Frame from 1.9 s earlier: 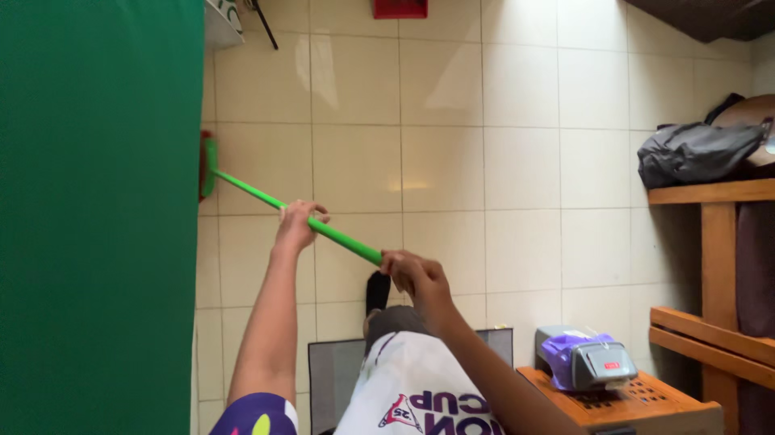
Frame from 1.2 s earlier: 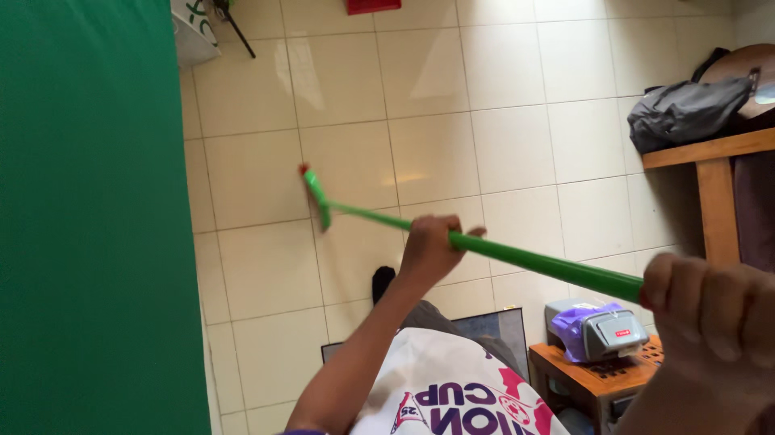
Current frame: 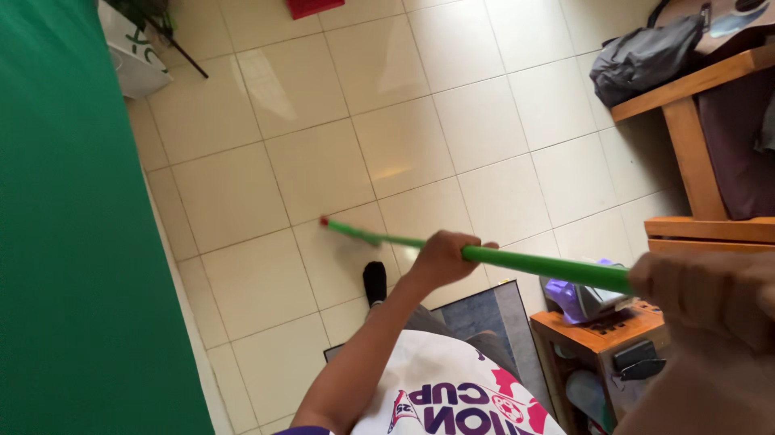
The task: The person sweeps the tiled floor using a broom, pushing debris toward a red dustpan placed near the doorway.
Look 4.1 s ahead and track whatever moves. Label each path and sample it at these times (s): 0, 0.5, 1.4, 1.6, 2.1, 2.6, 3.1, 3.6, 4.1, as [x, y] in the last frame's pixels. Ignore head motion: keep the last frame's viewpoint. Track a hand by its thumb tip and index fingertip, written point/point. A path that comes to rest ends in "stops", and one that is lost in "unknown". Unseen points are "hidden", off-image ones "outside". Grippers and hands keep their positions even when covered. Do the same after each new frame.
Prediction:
green broom with red bristles: [438, 248] [428, 207] [513, 264] [505, 242] [625, 309] [625, 339] [554, 270] [627, 306] [572, 271]
left hand: [494, 248]/[467, 261] [453, 204]/[431, 218] [517, 293]/[501, 291] [501, 258]/[480, 257] [606, 319]/[580, 314] [602, 362]/[604, 360] [548, 288]/[525, 283] [621, 337]/[597, 329] [571, 301]/[572, 298]
right hand: [716, 289]/[723, 329] [527, 355]/[553, 345] outside [651, 392]/[625, 390] outside outside outside outside outside

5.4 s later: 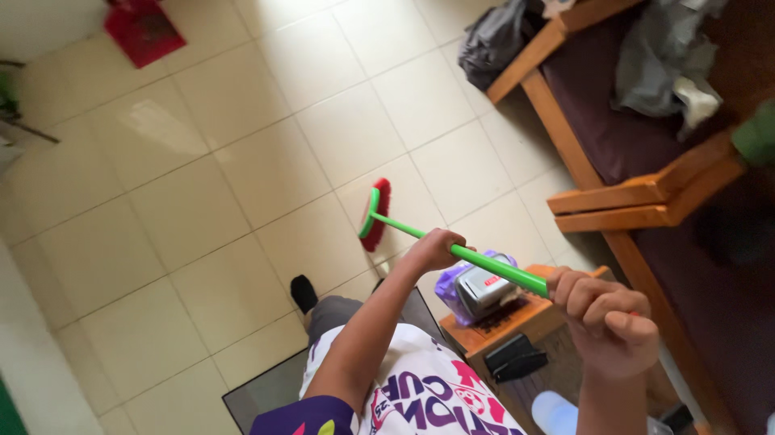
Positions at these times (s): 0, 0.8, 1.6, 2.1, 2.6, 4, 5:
green broom with red bristles: [438, 244] [304, 300] [229, 320] [222, 368] [249, 381] [188, 377] outside
left hand: [470, 252]/[460, 255] [357, 268]/[343, 289] [280, 265]/[286, 265] [282, 303]/[281, 313] [291, 320]/[295, 314] [238, 305]/[246, 305] [176, 386]/[178, 386]
right hand: [617, 320]/[605, 330] [505, 225]/[501, 245] [260, 327]/[305, 320] [328, 238]/[350, 283] [236, 300]/[286, 317] [206, 376]/[254, 376] [120, 377]/[134, 387]

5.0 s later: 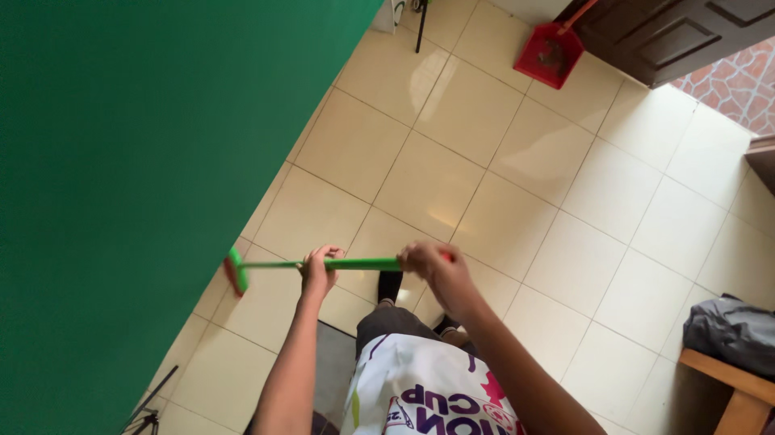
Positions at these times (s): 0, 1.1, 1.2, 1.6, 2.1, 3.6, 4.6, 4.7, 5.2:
green broom with red bristles: [317, 265] [446, 263] [450, 268] [547, 244] [594, 325] [597, 324] [633, 414] [630, 388] [618, 300]
left hand: [343, 252]/[342, 252] [469, 269]/[460, 270] [470, 271]/[468, 270] [556, 256]/[557, 257] [598, 352]/[567, 345] [570, 335]/[552, 325] [577, 430]/[575, 427] [583, 412]/[566, 393] [580, 318]/[564, 303]
right hand: [417, 245]/[411, 258] [656, 274]/[637, 301] [642, 275]/[630, 317] [663, 341]/[638, 347] outside outside outside outside outside

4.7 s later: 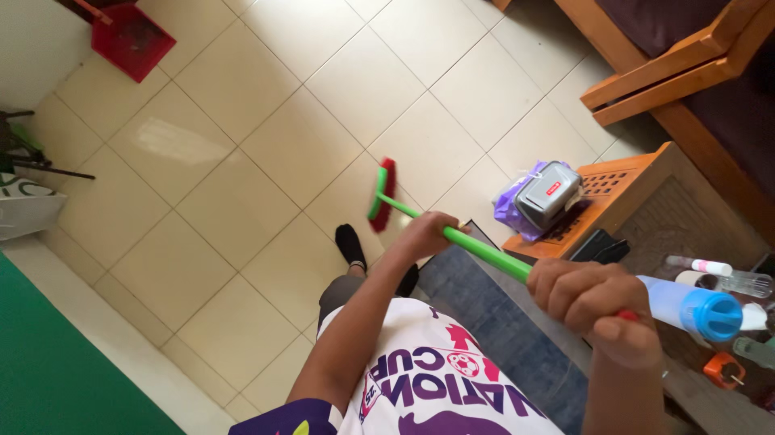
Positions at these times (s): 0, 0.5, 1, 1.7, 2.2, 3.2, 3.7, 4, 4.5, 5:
green broom with red bristles: [430, 225] [351, 195] [399, 199] [487, 196] [450, 173] [505, 150] [395, 142] [464, 143] [552, 135] [458, 140]
left hand: [469, 234]/[452, 240] [387, 197]/[371, 207] [440, 194]/[426, 206] [512, 211]/[511, 206] [478, 171]/[461, 184] [536, 163]/[519, 168] [426, 139]/[409, 151] [518, 151]/[489, 160] [581, 154]/[563, 155] [495, 148]/[487, 146]
right hand: [606, 331]/[586, 338] [485, 267]/[475, 278] [658, 271]/[635, 295] [718, 270]/[691, 284] [705, 199]/[675, 232] outside/[745, 207] [589, 141]/[581, 173] outside [583, 212]/[597, 215] [703, 147]/[690, 163]

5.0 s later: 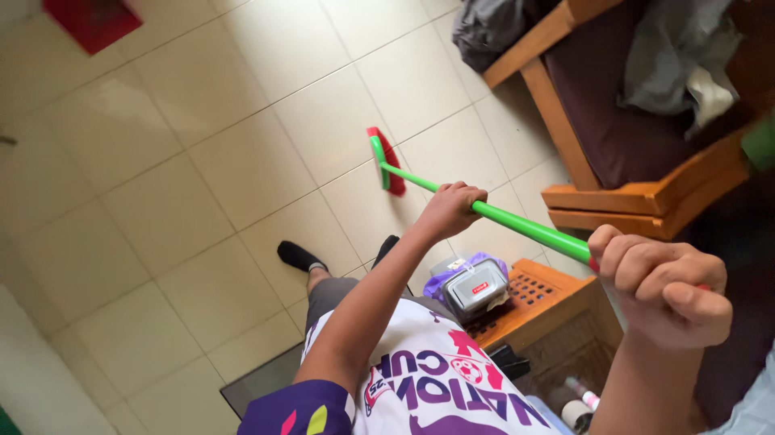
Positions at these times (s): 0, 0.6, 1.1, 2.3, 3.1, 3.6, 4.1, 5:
green broom with red bristles: [453, 197] [324, 197] [257, 196] [158, 250] [206, 266] [173, 260] [221, 362] [159, 301]
left hand: [484, 215]/[478, 210] [366, 201]/[364, 197] [321, 185]/[318, 188] [233, 198]/[244, 206] [291, 208]/[295, 222] [262, 207]/[257, 216] [268, 305]/[266, 306] [244, 225]/[247, 234]
right hand: [676, 302]/[658, 309] [469, 239]/[467, 265] [391, 238]/[402, 264] [180, 299]/[207, 298] [175, 264]/[258, 261] [234, 382]/[284, 350] [195, 235]/[230, 257] [179, 419]/[225, 390]

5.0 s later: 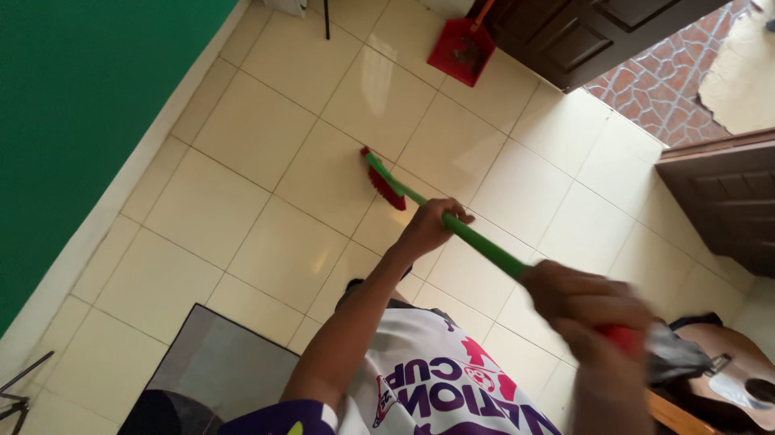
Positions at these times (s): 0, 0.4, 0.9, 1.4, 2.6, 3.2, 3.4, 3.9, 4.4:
green broom with red bristles: [434, 211] [364, 236] [287, 207] [330, 164] [348, 163] [376, 160] [416, 154] [434, 223] [464, 201]
left hand: [473, 220]/[460, 225] [403, 228]/[394, 233] [312, 209]/[316, 205] [380, 176]/[378, 183] [386, 182]/[388, 188] [412, 182]/[410, 187] [450, 185]/[446, 188] [468, 251]/[454, 256] [496, 226]/[477, 230]
right hand: [557, 328]/[581, 342] [615, 197]/[596, 253] [372, 202]/[376, 227] [523, 243]/[529, 259] [625, 243]/[569, 276] [497, 220]/[499, 260] [544, 254]/[526, 285] [688, 301]/[660, 335] [690, 347]/[687, 370]

